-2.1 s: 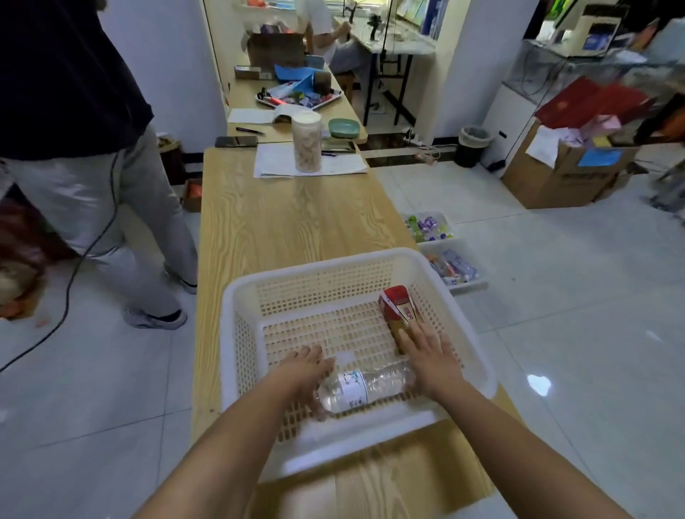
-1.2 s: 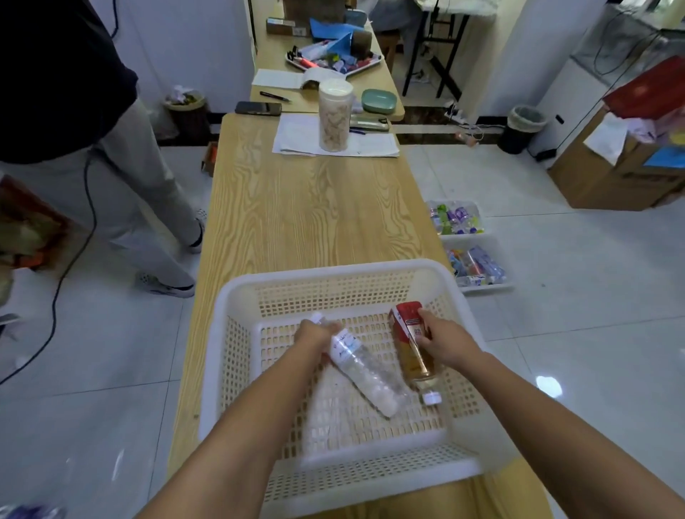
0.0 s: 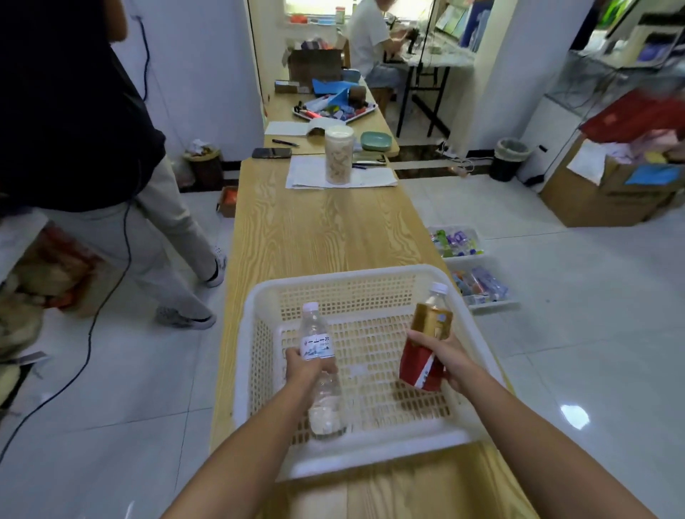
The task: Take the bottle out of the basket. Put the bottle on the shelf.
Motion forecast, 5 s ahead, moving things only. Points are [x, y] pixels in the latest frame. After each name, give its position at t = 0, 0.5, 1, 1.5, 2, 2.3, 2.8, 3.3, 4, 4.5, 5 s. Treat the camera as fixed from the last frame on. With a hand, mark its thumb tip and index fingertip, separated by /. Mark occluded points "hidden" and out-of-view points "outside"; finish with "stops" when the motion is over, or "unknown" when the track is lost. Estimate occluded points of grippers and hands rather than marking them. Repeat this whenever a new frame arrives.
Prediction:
clear water bottle with white cap: [319, 369] [457, 377] hidden hidden hidden hidden hidden hidden hidden hidden hidden
tea bottle with red and gold label: [427, 339] [579, 431] hidden hidden hidden hidden hidden hidden hidden hidden hidden
left hand: [338, 373]/[311, 352] [478, 398]/[458, 349] unknown
right hand: [403, 334]/[415, 331] [550, 388]/[556, 398] unknown

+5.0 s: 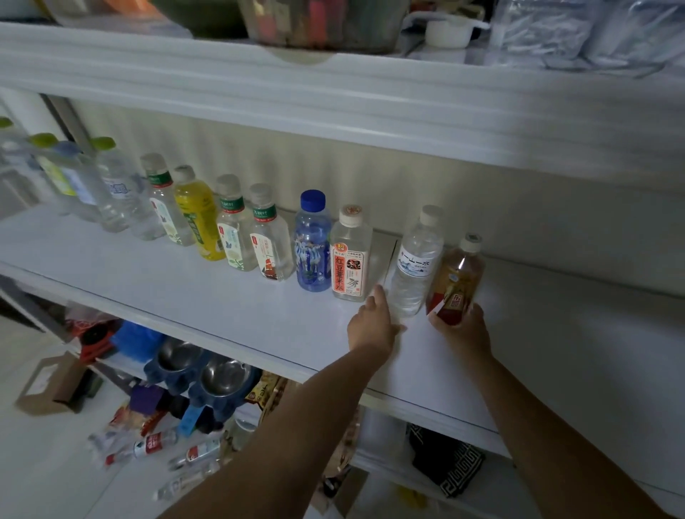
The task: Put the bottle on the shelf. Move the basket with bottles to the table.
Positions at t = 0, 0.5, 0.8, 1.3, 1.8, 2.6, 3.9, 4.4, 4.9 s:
tea bottle with red and gold label: [456, 282] [441, 299] hidden hidden hidden hidden hidden hidden hidden
left hand: [403, 323]/[378, 286] [241, 385]/[225, 329] outside unknown
right hand: [426, 316]/[459, 307] [302, 374]/[357, 339] outside/[26, 399] outside outside unknown

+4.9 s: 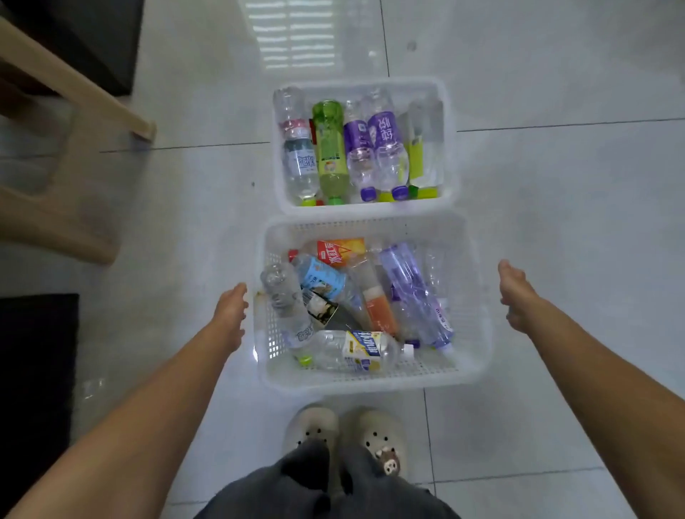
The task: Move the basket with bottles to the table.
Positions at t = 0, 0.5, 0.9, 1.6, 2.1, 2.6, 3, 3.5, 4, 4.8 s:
white basket of assorted bottles: [371, 303] [371, 305] [377, 327] hidden hidden hidden hidden hidden hidden hidden
left hand: [246, 284]/[248, 293] [263, 290]/[265, 296] [223, 298]/[225, 308] unknown
right hand: [501, 255]/[507, 271] [477, 297]/[477, 291] [539, 340]/[541, 321] unknown

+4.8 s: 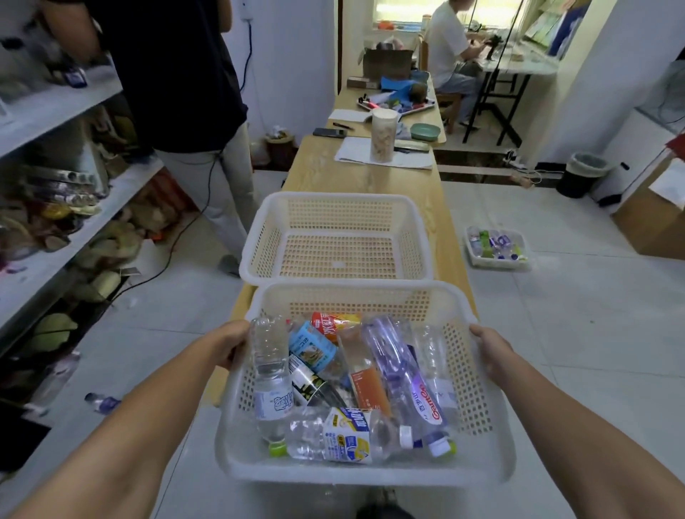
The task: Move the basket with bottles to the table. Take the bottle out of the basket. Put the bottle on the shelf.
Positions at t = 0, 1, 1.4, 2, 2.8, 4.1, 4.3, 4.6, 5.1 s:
empty white slotted basket: [337, 241] [346, 153] [349, 161] [349, 161] [349, 161] [349, 161] [349, 161] hidden hidden
white basket of assorted bottles: [364, 383] [367, 250] [357, 246] [357, 246] [357, 246] [357, 246] [357, 246] hidden hidden
clear water bottle with green cap: [273, 383] [273, 383] [273, 383] [298, 241] [292, 209] [468, 312] [622, 424] outside hidden
purple-tinted Ganten bottle: [407, 383] [407, 383] [407, 383] [407, 383] [421, 241] [537, 370] outside outside hidden
left hand: [262, 333]/[260, 350] [279, 210]/[273, 227] [295, 246]/[317, 214] [302, 248]/[317, 232] [287, 229]/[294, 198] [479, 331]/[479, 332] [649, 475]/[637, 474] unknown
right hand: [461, 327]/[466, 339] [442, 224]/[459, 234] [423, 257]/[420, 233] [433, 267]/[393, 247] [430, 256]/[416, 229] [543, 327]/[536, 348] outside unknown

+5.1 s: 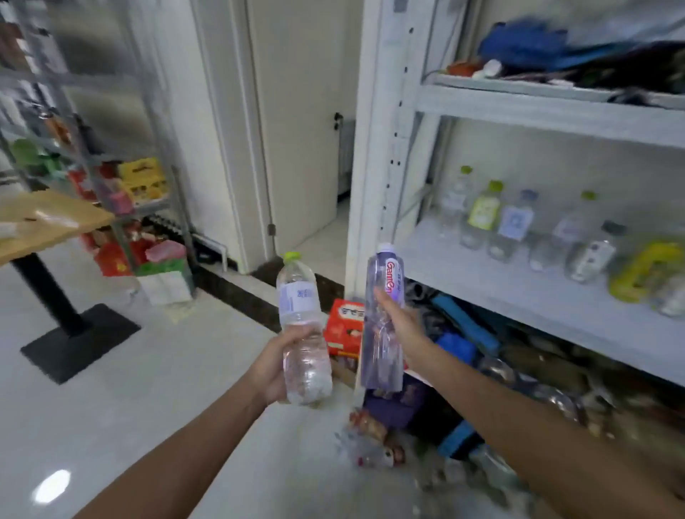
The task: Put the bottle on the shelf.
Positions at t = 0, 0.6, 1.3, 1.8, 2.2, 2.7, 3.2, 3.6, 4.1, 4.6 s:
clear water bottle with green cap: [302, 330] [577, 355] outside outside outside outside outside outside outside outside
purple-tinted Ganten bottle: [383, 319] [656, 387] outside outside outside outside outside outside outside outside
left hand: [323, 336]/[325, 339] [604, 362]/[592, 360] outside outside outside outside outside outside outside outside
right hand: [375, 290]/[374, 305] [652, 351]/[641, 364] outside outside outside outside outside outside outside outside

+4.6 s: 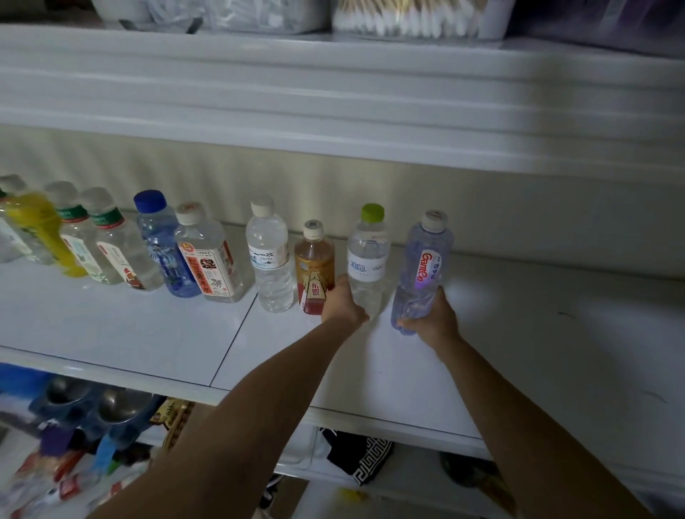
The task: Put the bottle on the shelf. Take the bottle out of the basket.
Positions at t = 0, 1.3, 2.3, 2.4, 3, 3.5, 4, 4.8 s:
left hand: [370, 309]/[354, 284] outside unknown
right hand: [399, 321]/[420, 294] outside unknown

